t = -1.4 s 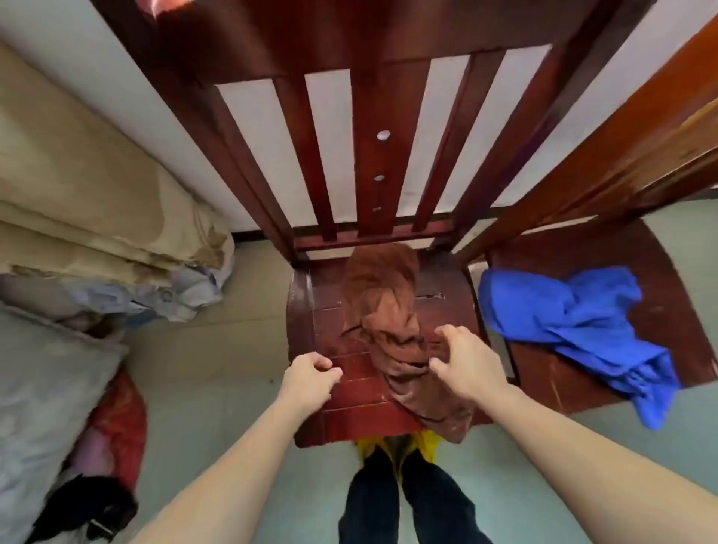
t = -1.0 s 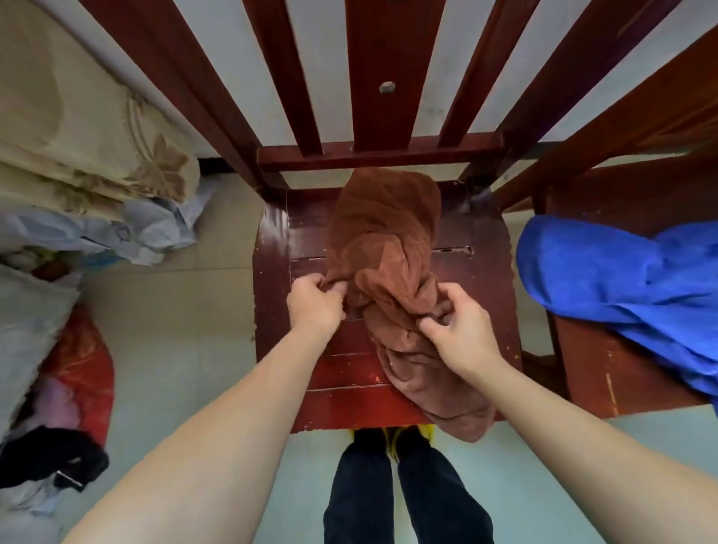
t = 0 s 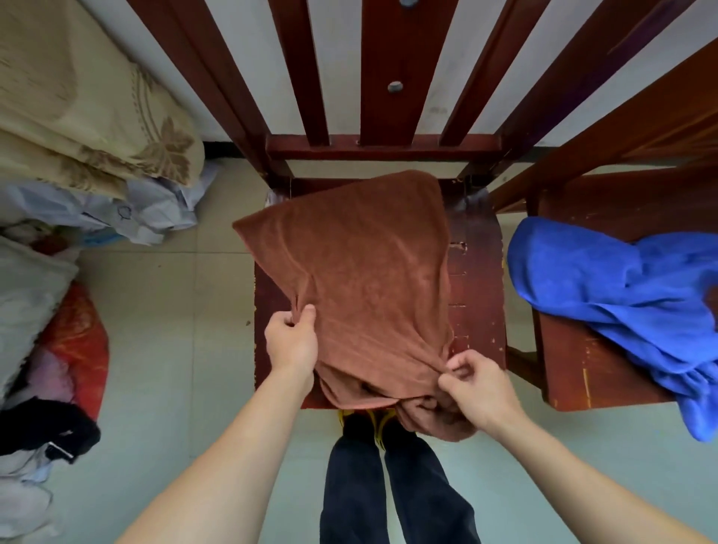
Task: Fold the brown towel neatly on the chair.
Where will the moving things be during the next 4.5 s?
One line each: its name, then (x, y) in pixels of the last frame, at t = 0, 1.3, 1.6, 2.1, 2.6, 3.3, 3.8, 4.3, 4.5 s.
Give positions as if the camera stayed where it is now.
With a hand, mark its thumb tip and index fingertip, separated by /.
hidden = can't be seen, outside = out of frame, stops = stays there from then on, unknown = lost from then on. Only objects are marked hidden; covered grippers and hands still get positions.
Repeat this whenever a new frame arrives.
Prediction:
brown towel: (368, 292) (395, 318) (395, 318) (378, 293) (381, 300) (390, 307) (387, 303) stops
left hand: (308, 306)/(304, 323) (323, 211)/(295, 224) (311, 264)/(295, 263) (269, 201)/(255, 200) (285, 364)/(270, 372) (274, 277)/(258, 280) (310, 387)/(295, 403) (278, 257)/(264, 268) (284, 270)/(267, 281)
right hand: (439, 380)/(448, 373) (482, 204)/(487, 211) (475, 234)/(485, 240) (474, 203)/(493, 192) (490, 358)/(496, 353) (516, 267)/(513, 283) (478, 377)/(489, 391) (494, 244)/(493, 251) (484, 261)/(497, 256)

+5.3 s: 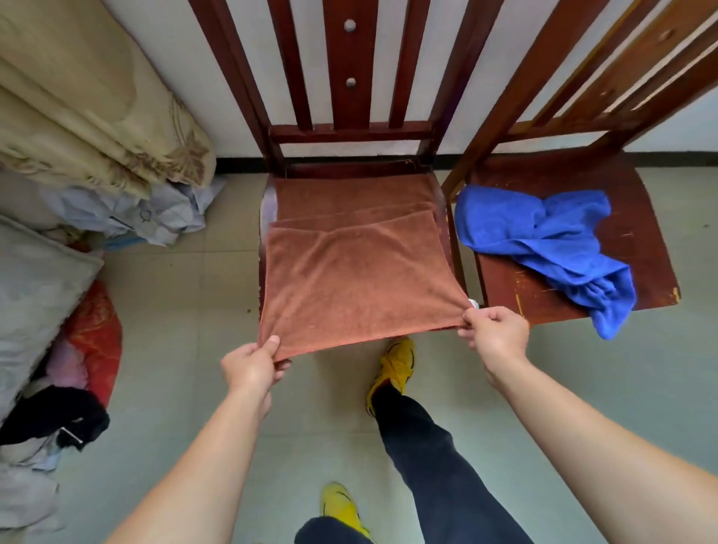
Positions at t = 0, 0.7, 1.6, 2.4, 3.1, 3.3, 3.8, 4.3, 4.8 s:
brown towel: (359, 267) (349, 409) (364, 297) (360, 284) (362, 311) (370, 352) (378, 394) (357, 300) (347, 262)
left hand: (275, 340)/(276, 348) (235, 526)/(236, 539) (263, 331)/(257, 310) (296, 232)/(293, 227) (279, 326)/(281, 327) (272, 381)/(272, 386) (274, 383)/(278, 387) (251, 263)/(252, 263) (255, 186)/(257, 180)
right hand: (466, 318)/(468, 321) (510, 508)/(511, 517) (468, 303)/(467, 307) (427, 251)/(430, 242) (457, 326)/(453, 322) (471, 366)/(470, 364) (496, 368)/(492, 365) (462, 254)/(459, 249) (429, 198)/(439, 189)

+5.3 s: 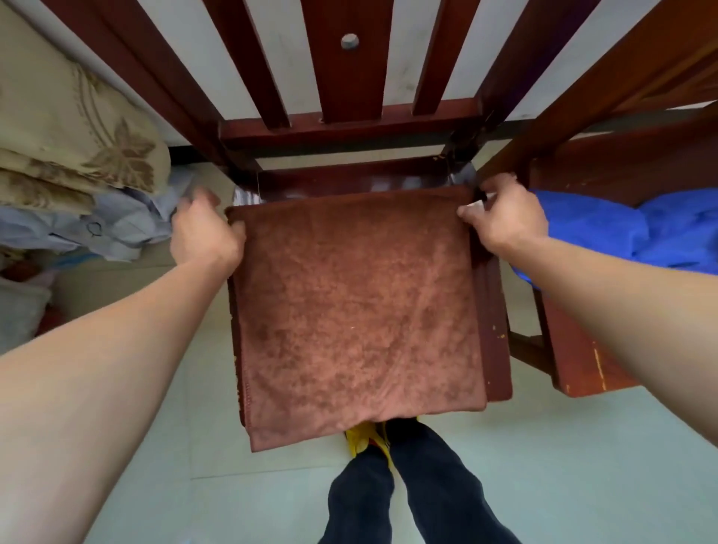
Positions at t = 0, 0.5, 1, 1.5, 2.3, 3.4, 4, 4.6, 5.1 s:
brown towel: (361, 308) (355, 305) (354, 299) (360, 311) (367, 329) (372, 292) (369, 295) (372, 301) (336, 302)
left hand: (236, 221)/(216, 205) (279, 423)/(258, 434) (278, 457)/(263, 478) (267, 455)/(252, 470) (213, 388)/(208, 392) (306, 278)/(304, 270) (314, 351)/(305, 307) (302, 320)/(279, 267) (173, 351)/(173, 340)
right hand: (460, 204)/(479, 188) (467, 409)/(480, 414) (466, 419)/(474, 404) (487, 431)/(490, 430) (542, 328)/(542, 326) (493, 206)/(482, 197) (464, 277)/(484, 271) (437, 294)/(458, 267) (266, 343)/(277, 298)

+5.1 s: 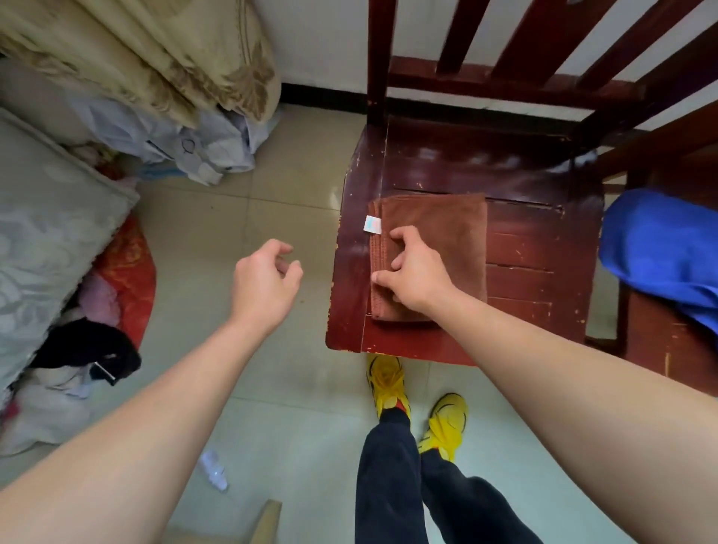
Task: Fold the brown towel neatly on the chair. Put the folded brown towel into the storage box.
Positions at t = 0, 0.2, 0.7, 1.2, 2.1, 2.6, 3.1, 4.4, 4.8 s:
brown towel: (432, 256) (427, 259) (427, 259) (432, 257) (451, 271) (446, 276) (447, 283) outside hidden
left hand: (294, 261)/(292, 252) (328, 252)/(327, 240) (407, 300)/(399, 215) (433, 243)/(438, 230) (424, 244)/(421, 219) (413, 253)/(434, 235) (426, 264)/(464, 221) unknown
right hand: (373, 275)/(388, 237) (423, 237)/(429, 218) (465, 240)/(460, 245) (470, 282)/(495, 277) (495, 320)/(493, 308) (472, 319)/(462, 306) (466, 310)/(493, 263) unknown

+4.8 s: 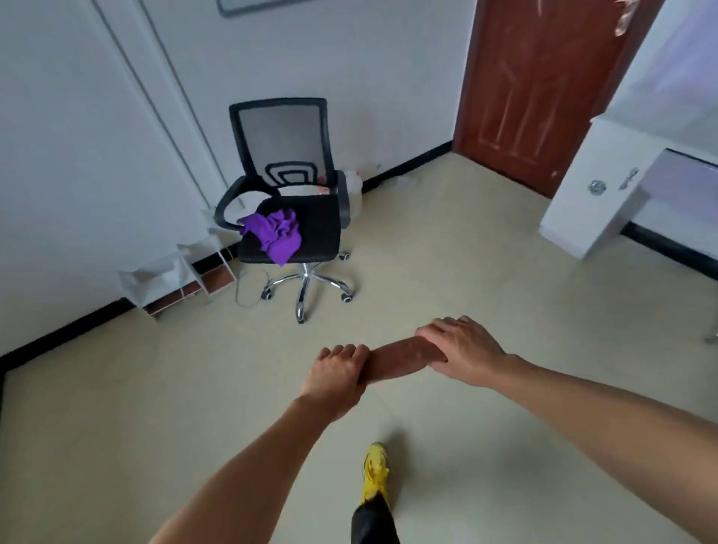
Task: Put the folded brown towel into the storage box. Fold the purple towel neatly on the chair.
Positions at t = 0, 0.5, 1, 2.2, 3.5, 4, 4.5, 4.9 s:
brown towel: (397, 358) (497, 203) (598, 129) (693, 44) (666, 74) (663, 80) (682, 60) hidden
left hand: (364, 375)/(365, 352) (464, 217)/(472, 209) (562, 146)/(568, 142) (662, 72)/(662, 67) (661, 90)/(651, 100) (662, 92)/(650, 102) (604, 91)/(596, 96) (544, 109)/(532, 113)
right hand: (428, 360)/(420, 338) (519, 231)/(522, 218) (607, 159)/(610, 149) (705, 59)/(715, 52) (673, 83)/(668, 84) (676, 92)/(665, 93) (641, 65)/(634, 68) (558, 82)/(548, 86)

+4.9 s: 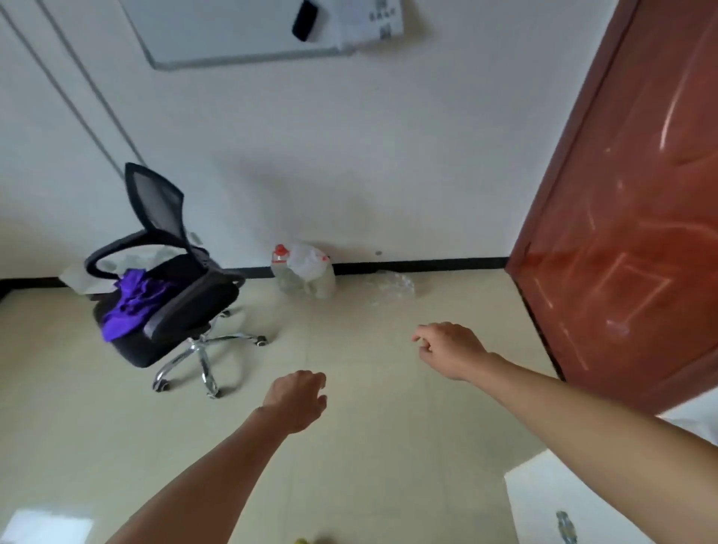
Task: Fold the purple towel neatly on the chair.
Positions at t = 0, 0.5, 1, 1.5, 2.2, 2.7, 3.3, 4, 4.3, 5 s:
purple towel: (132, 303) (132, 303) (132, 303) (132, 303) (132, 303) (132, 303) (129, 308) (136, 292) (146, 299) (157, 296)
left hand: (326, 391)/(323, 380) (28, 438)/(32, 429) outside outside outside/(11, 281) (62, 287)/(73, 288) (121, 295)/(116, 294) (159, 259)/(158, 259) (142, 278)/(141, 275) (166, 263)/(165, 258)
right hand: (423, 344)/(412, 337) (142, 361)/(139, 356) (60, 327)/(60, 324) (32, 280)/(35, 276) (81, 279)/(92, 277) (118, 290)/(129, 289) (130, 326)/(138, 329) (169, 295)/(160, 300) (176, 295)/(183, 304) (208, 292)/(203, 294)

